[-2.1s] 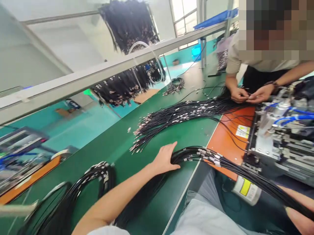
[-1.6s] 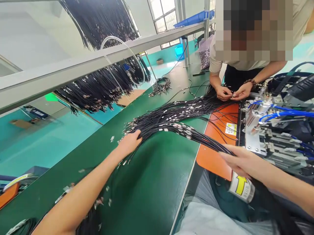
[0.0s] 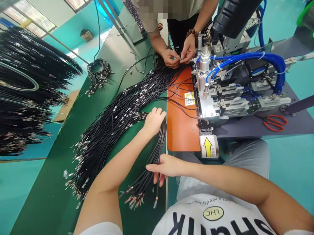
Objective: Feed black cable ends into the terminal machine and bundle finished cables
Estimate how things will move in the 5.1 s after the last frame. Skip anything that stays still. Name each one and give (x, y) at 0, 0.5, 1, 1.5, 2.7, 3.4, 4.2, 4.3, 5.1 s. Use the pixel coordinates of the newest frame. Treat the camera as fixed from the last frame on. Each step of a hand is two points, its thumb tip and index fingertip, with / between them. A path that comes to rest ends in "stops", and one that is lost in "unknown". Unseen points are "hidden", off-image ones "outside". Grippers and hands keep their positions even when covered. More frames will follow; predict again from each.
single black cable: hidden (174, 148) (175, 121) (174, 117) (183, 118) stops
left hand: (162, 118)/(166, 117) (168, 225)/(189, 209) (201, 150)/(206, 143) (196, 136)/(196, 134) (216, 129)/(215, 131) (210, 127)/(211, 131) (210, 128)/(211, 127) (211, 127)/(212, 127) (210, 126)/(208, 127)
right hand: (148, 169)/(161, 179) (174, 168)/(181, 170) (204, 158)/(201, 150) (213, 132)/(210, 134) (219, 128)/(219, 130) (215, 127)/(216, 127) (211, 129)/(213, 130) (210, 129)/(212, 131) (210, 129)/(211, 127)

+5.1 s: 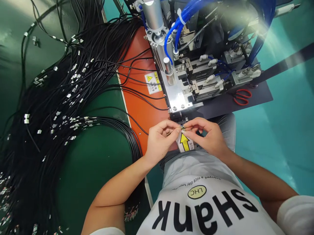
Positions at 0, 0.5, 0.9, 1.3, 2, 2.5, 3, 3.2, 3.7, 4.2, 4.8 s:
single black cable: (138, 125) (138, 125) (141, 123) (143, 119) stops
left hand: (183, 129)/(181, 130) (186, 130)/(182, 132) (182, 131)/(181, 128) (178, 124)/(183, 121) (177, 125)/(183, 120) (176, 125)/(183, 120) (179, 126)/(184, 119) stops
right hand: (184, 132)/(184, 128) (186, 128)/(186, 131) (191, 124)/(191, 126) (188, 117)/(189, 119) (189, 117)/(190, 119) (189, 117)/(191, 119) (192, 117)/(191, 118) (192, 117)/(191, 118) (193, 115)/(192, 116) (189, 115)/(190, 117) (189, 116)/(190, 117)

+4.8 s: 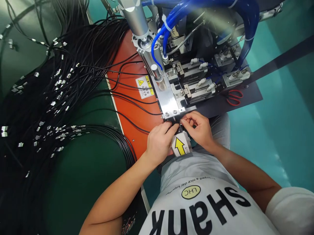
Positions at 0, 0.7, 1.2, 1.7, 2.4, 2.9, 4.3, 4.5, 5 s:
single black cable: hidden hidden hidden hidden hidden hidden (118, 181) (128, 176) (141, 178)
left hand: (173, 132)/(177, 125) (172, 130)/(176, 126) (172, 130)/(176, 126) (169, 134)/(173, 130) (145, 155)/(153, 146) unknown
right hand: (183, 121)/(183, 122) (187, 124)/(186, 124) (186, 123)/(187, 124) (187, 119)/(186, 124) (187, 126)/(189, 129) (191, 149)/(192, 147) outside/(142, 226) (174, 178)/(173, 166) (185, 157)/(184, 157)

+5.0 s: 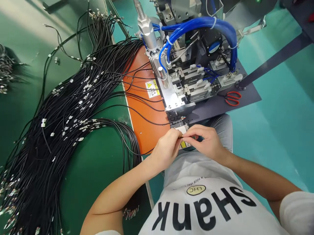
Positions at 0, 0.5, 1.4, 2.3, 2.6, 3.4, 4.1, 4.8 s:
single black cable: (147, 153) (143, 152) (143, 153) (144, 152) (144, 152) (143, 152) (142, 153) (157, 156)
left hand: (181, 140)/(183, 139) (177, 138)/(179, 137) (176, 138)/(176, 136) (175, 137)/(179, 135) (176, 138)/(179, 134) (176, 138)/(182, 141) (175, 135)/(176, 133) (163, 134)/(169, 125)
right hand: (184, 139)/(183, 139) (184, 130)/(185, 133) (181, 137)/(182, 134) (181, 132)/(183, 132) (181, 135)/(183, 133) (183, 137)/(183, 140) (177, 133)/(179, 138) (181, 156)/(184, 160)

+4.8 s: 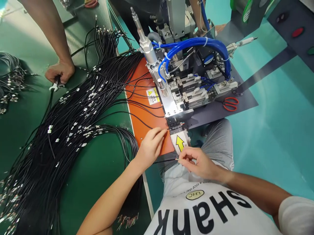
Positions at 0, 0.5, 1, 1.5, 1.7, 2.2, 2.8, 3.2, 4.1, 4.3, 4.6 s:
single black cable: (146, 125) (146, 126) (142, 112) (146, 111) stops
single black cable: (156, 162) (159, 170) (151, 170) (143, 167) (144, 165) (142, 160) (143, 158) stops
left hand: (162, 140)/(168, 131) (164, 142)/(169, 131) (160, 131)/(163, 121) (183, 160)/(183, 157) (180, 149)/(180, 147) (175, 144)/(176, 146) (174, 141)/(173, 143) (175, 142)/(174, 143) (177, 147)/(176, 148) (180, 150)/(180, 151) (177, 145)/(176, 146)
right hand: (179, 161)/(182, 165) (183, 178)/(185, 180) (180, 176)/(183, 178) (184, 155)/(187, 157) (181, 150)/(184, 155) (175, 146)/(180, 150) (177, 141)/(178, 139) (177, 141)/(179, 142) (178, 145)/(181, 147) (180, 146)/(182, 148) (182, 140)/(180, 140)

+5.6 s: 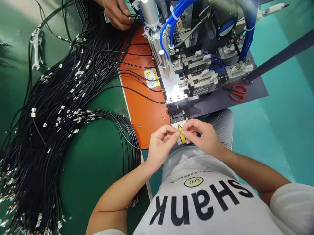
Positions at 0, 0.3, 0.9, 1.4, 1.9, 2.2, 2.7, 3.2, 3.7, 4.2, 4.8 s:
single black cable: (144, 149) (145, 148) (146, 146) (144, 136) (144, 132) (145, 131) stops
left hand: (180, 134)/(179, 135) (181, 134)/(180, 134) (182, 139)/(186, 136) (176, 118)/(179, 115) (173, 115)/(179, 112) (174, 115)/(179, 111) (174, 115)/(179, 111) (175, 115)/(180, 111) stops
right hand: (182, 132)/(183, 133) (183, 132)/(183, 133) (186, 134)/(187, 136) (186, 112)/(188, 114) (185, 108)/(186, 110) (185, 109)/(186, 110) (185, 109)/(186, 110) (187, 109)/(187, 110) (187, 109)/(187, 110) (189, 109)/(187, 110) (186, 109)/(187, 110)

